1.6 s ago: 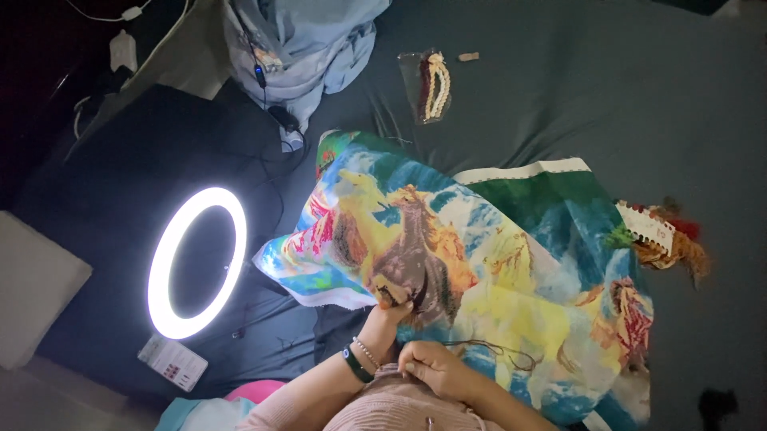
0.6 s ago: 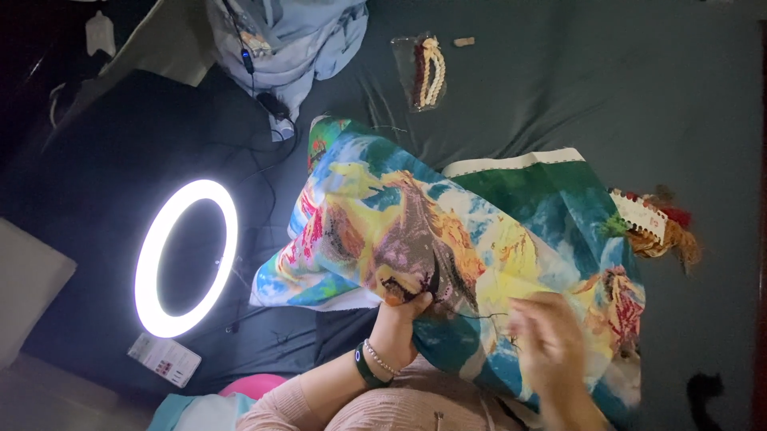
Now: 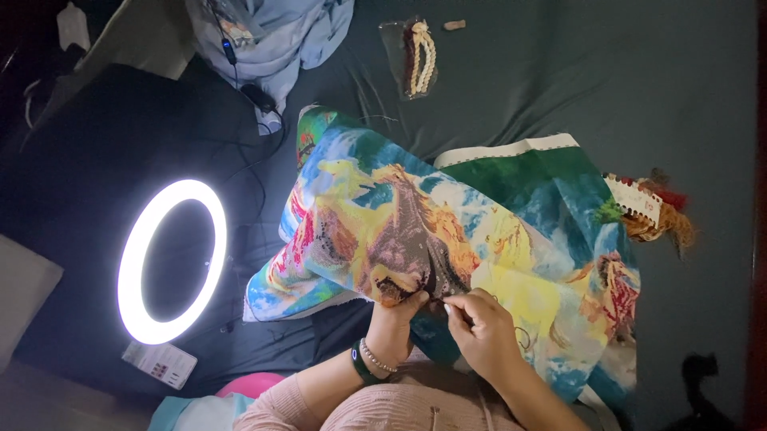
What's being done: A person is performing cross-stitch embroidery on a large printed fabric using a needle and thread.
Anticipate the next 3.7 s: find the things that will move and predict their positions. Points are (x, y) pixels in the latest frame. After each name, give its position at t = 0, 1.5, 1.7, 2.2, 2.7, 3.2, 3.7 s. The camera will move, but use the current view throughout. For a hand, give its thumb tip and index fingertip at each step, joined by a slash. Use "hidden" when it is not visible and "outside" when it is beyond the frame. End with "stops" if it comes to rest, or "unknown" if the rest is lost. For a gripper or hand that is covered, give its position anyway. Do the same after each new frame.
needle with dark thread: (440, 302) (437, 301) (437, 301) (439, 304) (438, 303) (436, 302) (428, 282)
left hand: (427, 293)/(408, 291) (432, 294)/(435, 280) (431, 294)/(432, 277) (431, 298)/(419, 291) (432, 298)/(428, 288) stops
right hand: (449, 308)/(446, 300) (448, 303)/(444, 306) (449, 303)/(444, 305) (449, 307)/(445, 308) (448, 304)/(445, 308) (445, 303)/(445, 306) (429, 297)/(424, 292)

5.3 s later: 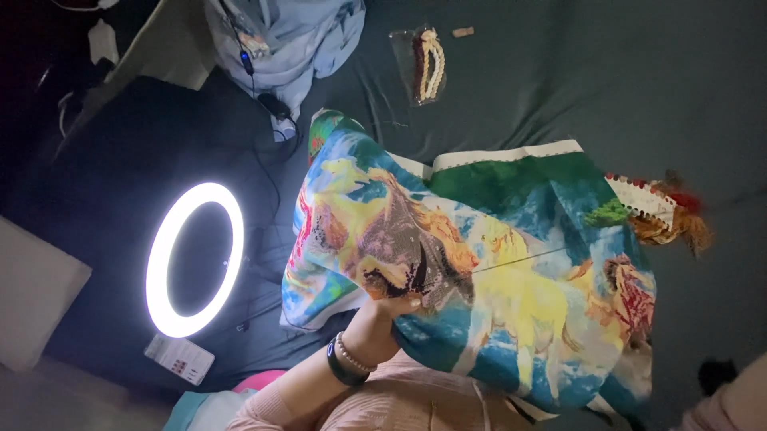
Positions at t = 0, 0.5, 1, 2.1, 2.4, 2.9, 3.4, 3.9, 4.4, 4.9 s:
horse-print cross-stitch fabric: (465, 254) (465, 251) (491, 234) (499, 195) (478, 200) (471, 204) (467, 218) (457, 229) stops
needle with dark thread: hidden hidden (615, 263) (459, 236) (430, 274) (426, 282) (417, 289) (415, 291) (421, 294) (439, 261)
left hand: (424, 310)/(434, 280) (418, 290)/(423, 277) (486, 192)/(484, 199) (456, 266)/(459, 257) (433, 291)/(437, 283) (428, 297)/(436, 286) (414, 293)/(425, 295) (413, 295)/(421, 299) (418, 298)/(429, 305) (386, 279)/(398, 282)

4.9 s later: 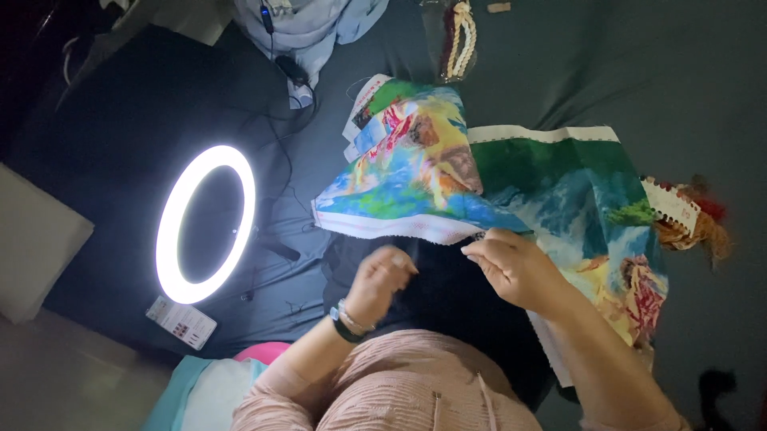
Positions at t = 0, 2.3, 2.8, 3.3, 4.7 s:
horse-print cross-stitch fabric: (494, 213) (518, 219) (492, 242) (489, 244) (496, 243)
needle with dark thread: (464, 250) hidden hidden hidden (463, 301)
left hand: (404, 264)/(415, 267) (455, 207)/(452, 188) (425, 304)/(448, 291) (412, 319)/(434, 292) (441, 295)/(425, 270)

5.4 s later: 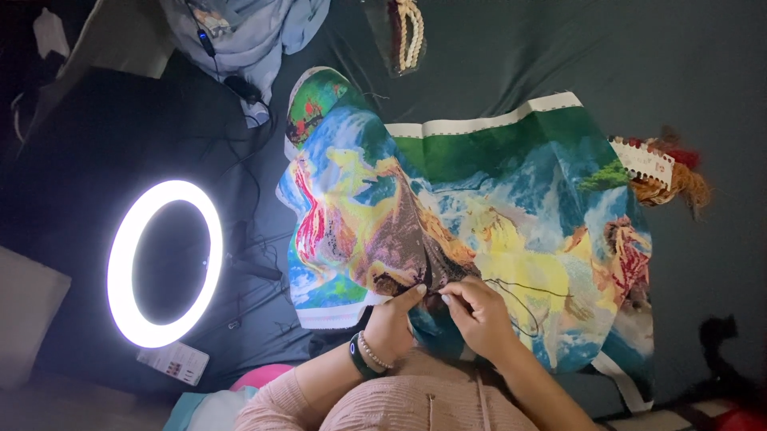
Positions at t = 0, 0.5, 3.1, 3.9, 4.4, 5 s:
left hand: (406, 316)/(422, 287) (416, 322)/(430, 291) (405, 309)/(423, 291) (415, 303)/(425, 282) (412, 309)/(423, 284) (403, 312)/(424, 284)
right hand: (446, 296)/(441, 293) (451, 300)/(444, 296) (661, 337)/(665, 335) (444, 301)/(439, 290) (446, 299)/(440, 288) (442, 293)/(436, 287)

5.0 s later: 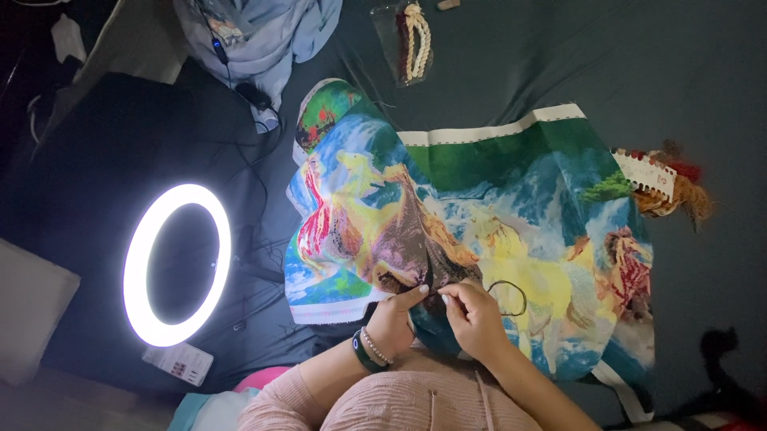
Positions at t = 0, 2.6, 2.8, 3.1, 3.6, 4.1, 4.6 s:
needle with dark thread: (436, 291) hidden (502, 289) (445, 287) (440, 290) stops
left hand: (406, 315)/(428, 288) (411, 313)/(426, 292) (419, 292)/(419, 281) (409, 312)/(423, 286) (412, 307)/(426, 286) (415, 314)/(424, 286) (413, 319)/(426, 288)

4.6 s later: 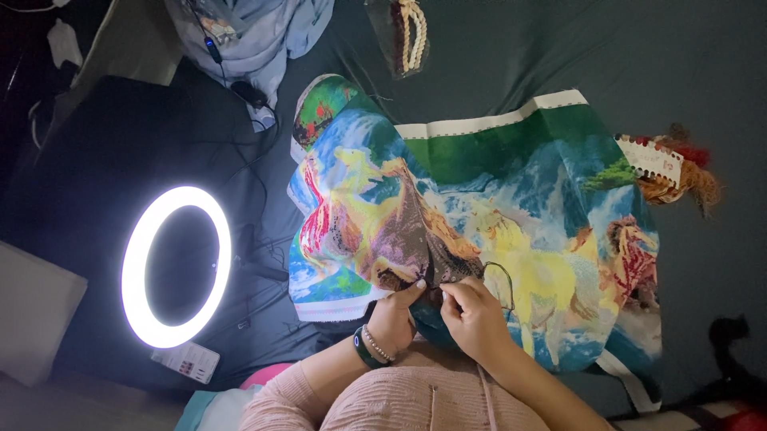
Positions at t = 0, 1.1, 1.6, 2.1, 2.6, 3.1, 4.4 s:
left hand: (414, 313)/(426, 282) (428, 285)/(435, 283) (425, 294)/(429, 279) (420, 307)/(427, 282) (409, 311)/(427, 280) (434, 295)/(427, 276) (416, 306)/(435, 291)
right hand: (448, 296)/(444, 286) (449, 298)/(446, 291) (449, 298)/(445, 289) (449, 297)/(445, 288) (449, 290)/(442, 285) (449, 287)/(443, 288) (447, 291)/(435, 261)

